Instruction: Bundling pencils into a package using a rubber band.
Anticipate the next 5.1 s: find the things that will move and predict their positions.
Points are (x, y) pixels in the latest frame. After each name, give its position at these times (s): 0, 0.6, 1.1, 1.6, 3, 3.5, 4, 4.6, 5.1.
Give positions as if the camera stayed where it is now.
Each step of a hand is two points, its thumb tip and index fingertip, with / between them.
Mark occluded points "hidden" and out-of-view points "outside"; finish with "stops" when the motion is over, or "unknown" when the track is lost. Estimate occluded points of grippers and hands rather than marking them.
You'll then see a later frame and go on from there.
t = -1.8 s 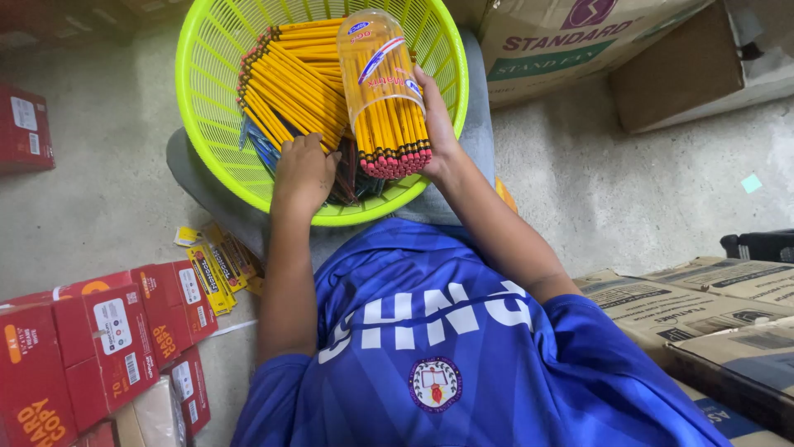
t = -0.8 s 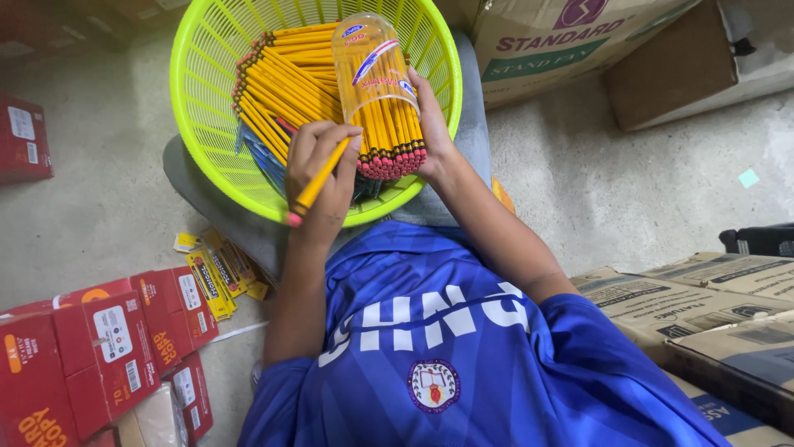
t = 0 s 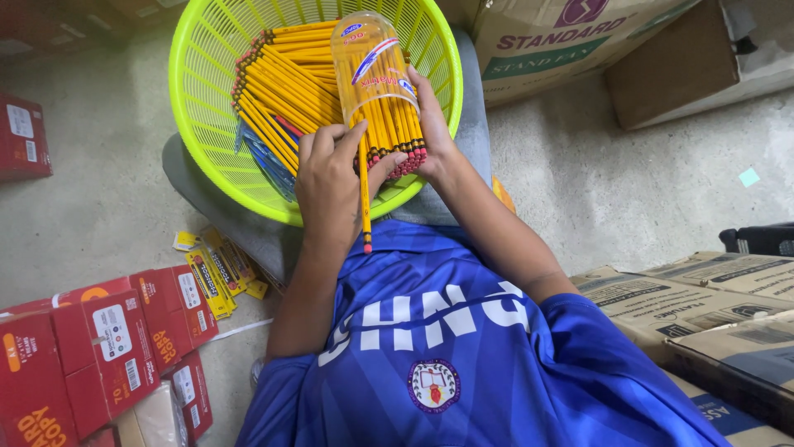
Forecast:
clear plastic tub of yellow pencils: (378, 94) (377, 99) (376, 112) (364, 131) (360, 122) (367, 155) (345, 168) (348, 168) (356, 170)
left hand: (402, 161)/(361, 123) (408, 186)/(362, 105) (411, 180)/(407, 134) (387, 159)/(378, 125) (382, 112)/(373, 81) (387, 173)/(379, 146) (350, 229)/(368, 148) (341, 256)/(373, 149) (381, 225)/(347, 136)
right hand: (411, 67)/(362, 79) (408, 69)/(360, 78) (411, 92)/(371, 93) (392, 129)/(357, 124) (357, 153)/(373, 92) (362, 182)/(350, 124) (361, 208)/(350, 110) (370, 207)/(350, 123) (363, 212)/(352, 107)

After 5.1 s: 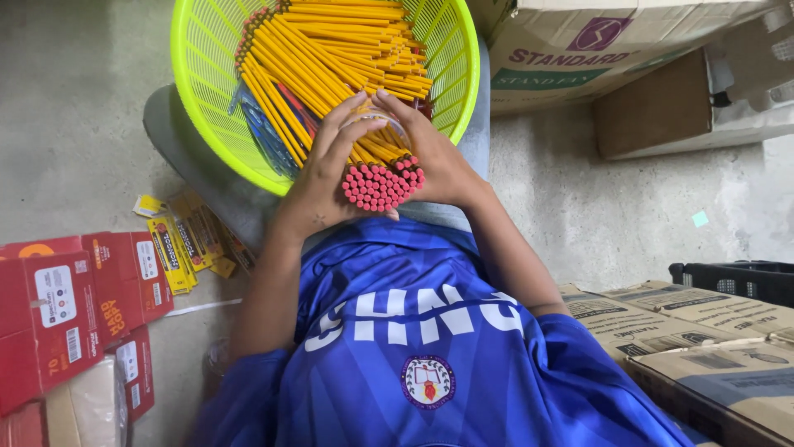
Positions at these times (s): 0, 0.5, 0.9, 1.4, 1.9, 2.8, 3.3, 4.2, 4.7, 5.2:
left hand: (399, 218)/(380, 123) (391, 200)/(372, 112) (385, 198)/(376, 121) (374, 196)/(379, 154) (368, 200)/(385, 144) (373, 198)/(381, 131) (369, 202)/(380, 132) (361, 199)/(377, 128) stops
right hand: (376, 203)/(385, 94) (394, 204)/(393, 133) (390, 217)/(373, 163) (391, 220)/(371, 158) (423, 243)/(372, 154) (359, 77)/(376, 72) (441, 93)/(437, 87) (416, 181)/(415, 167) (411, 170)/(409, 158) (415, 169)/(411, 154)

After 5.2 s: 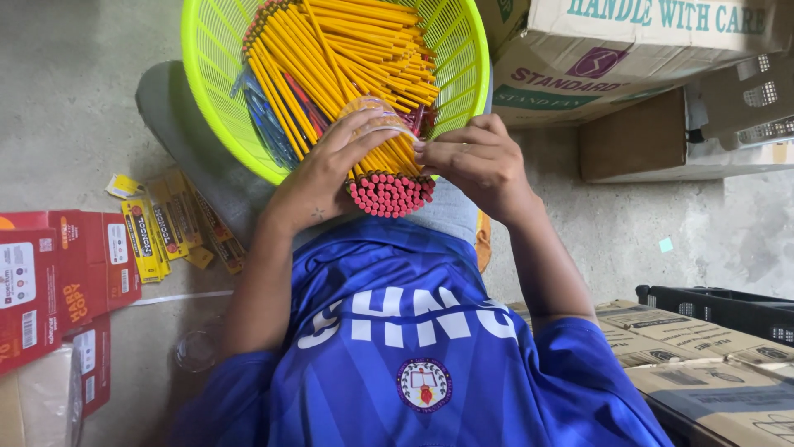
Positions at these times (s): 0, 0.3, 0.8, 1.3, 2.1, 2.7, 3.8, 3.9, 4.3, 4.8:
yellow pencil with pink eraser: hidden hidden hidden hidden hidden hidden (407, 164) (407, 165) (438, 173) (641, 207)
left hand: (367, 200)/(396, 129) (371, 198)/(399, 130) (354, 191)/(395, 131) (349, 189)/(397, 132) (362, 200)/(395, 134) (361, 199)/(394, 132) (372, 203)/(394, 133) stops
right hand: (427, 172)/(426, 156) (433, 173)/(429, 161) (428, 177)/(427, 167) (427, 175)/(425, 161) (426, 176)/(426, 160) (418, 174)/(415, 159) (424, 215)/(425, 198) (422, 220)/(423, 204) (464, 213)/(478, 185) (519, 179)/(520, 162)

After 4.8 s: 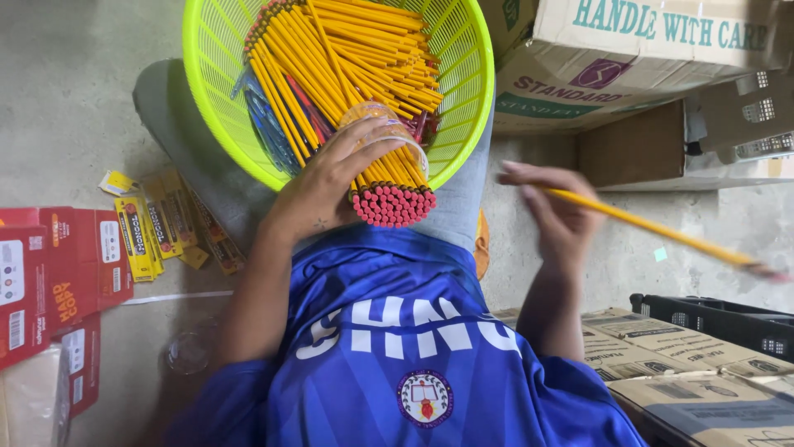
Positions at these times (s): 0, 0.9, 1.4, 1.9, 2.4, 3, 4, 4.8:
clear plastic tub of yellow pencils: (388, 164) (389, 164) (388, 160) (384, 150) (385, 148) (392, 162) stops
yellow pencil with pink eraser: (645, 225) (475, 208) (463, 201) (448, 215) (446, 197) hidden hidden hidden
yellow pencil with pink eraser: (329, 51) (329, 51) (329, 51) (329, 51) (329, 51) (329, 51) (335, 53) (493, 105)
left hand: (375, 210)/(404, 139) (378, 208)/(399, 143) (379, 205)/(391, 140) (379, 206)/(385, 154) (377, 203)/(381, 156) (375, 207)/(375, 159) (369, 201)/(376, 154) (377, 206)/(375, 150)
right hand: (524, 190)/(526, 173) (407, 188)/(420, 174) (414, 170)/(424, 171) (374, 202)/(386, 188) (365, 204)/(391, 191) (445, 145)/(421, 151) (342, 55)/(346, 45) (479, 108)/(462, 92)

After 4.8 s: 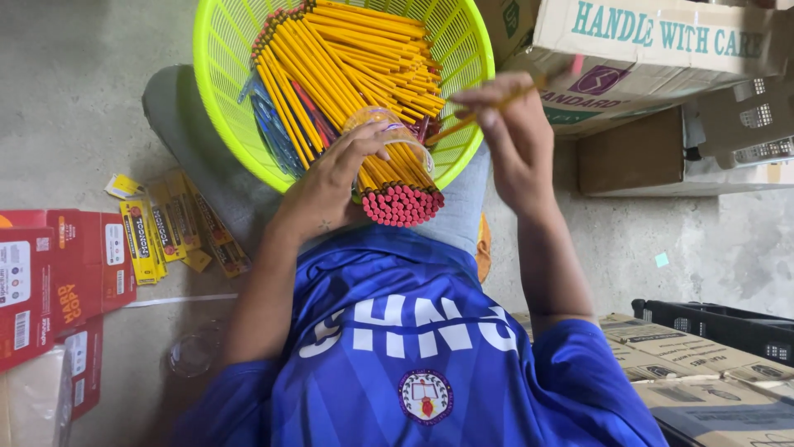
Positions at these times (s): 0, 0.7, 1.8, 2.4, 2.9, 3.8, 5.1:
clear plastic tub of yellow pencils: (393, 165) (387, 148) (388, 148) (391, 154) (401, 169) (396, 165) (386, 154)
yellow pencil with pink eraser: (496, 107) (378, 201) hidden hidden hidden hidden hidden
yellow pencil with pink eraser: hidden hidden hidden hidden hidden (552, 152) (393, 194)
left hand: (382, 208)/(380, 153) (378, 205)/(382, 149) (383, 205)/(391, 137) (391, 211)/(389, 138) (385, 203)/(376, 161) (393, 211)/(386, 132) (381, 202)/(391, 136)
right hand: (481, 111)/(465, 96) (385, 212)/(375, 189) (371, 207)/(373, 193) (382, 209)/(396, 169) (371, 75)/(376, 64) (529, 142)/(529, 127) (394, 198)/(390, 179)

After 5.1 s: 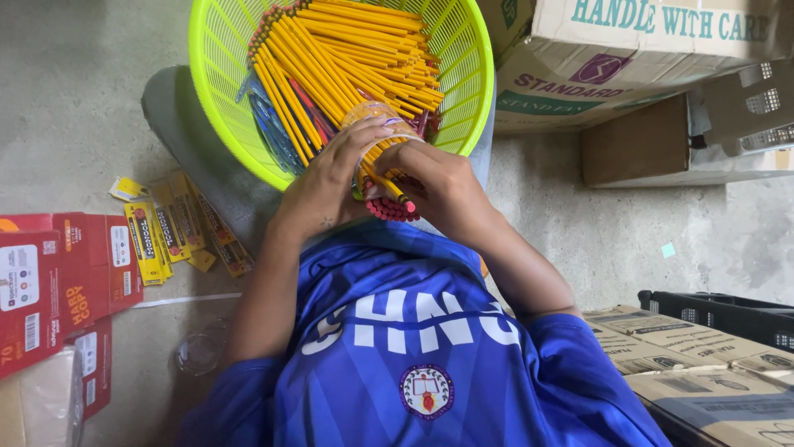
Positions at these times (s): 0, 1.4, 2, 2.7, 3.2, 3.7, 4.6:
clear plastic tub of yellow pencils: (382, 147) (388, 145) (394, 161) (387, 163) (383, 162) (382, 143) (380, 142)
left hand: (379, 196)/(386, 128) (387, 208)/(385, 129) (385, 210)/(398, 142) (344, 185)/(354, 156) (339, 197)/(354, 163) (369, 231)/(366, 148) (291, 75)/(277, 67)
right hand: (390, 191)/(385, 171) (360, 226)/(374, 168) (407, 209)/(419, 147) (395, 207)/(390, 148) (380, 245)/(383, 157) (386, 243)/(389, 151) (425, 169)/(428, 132)

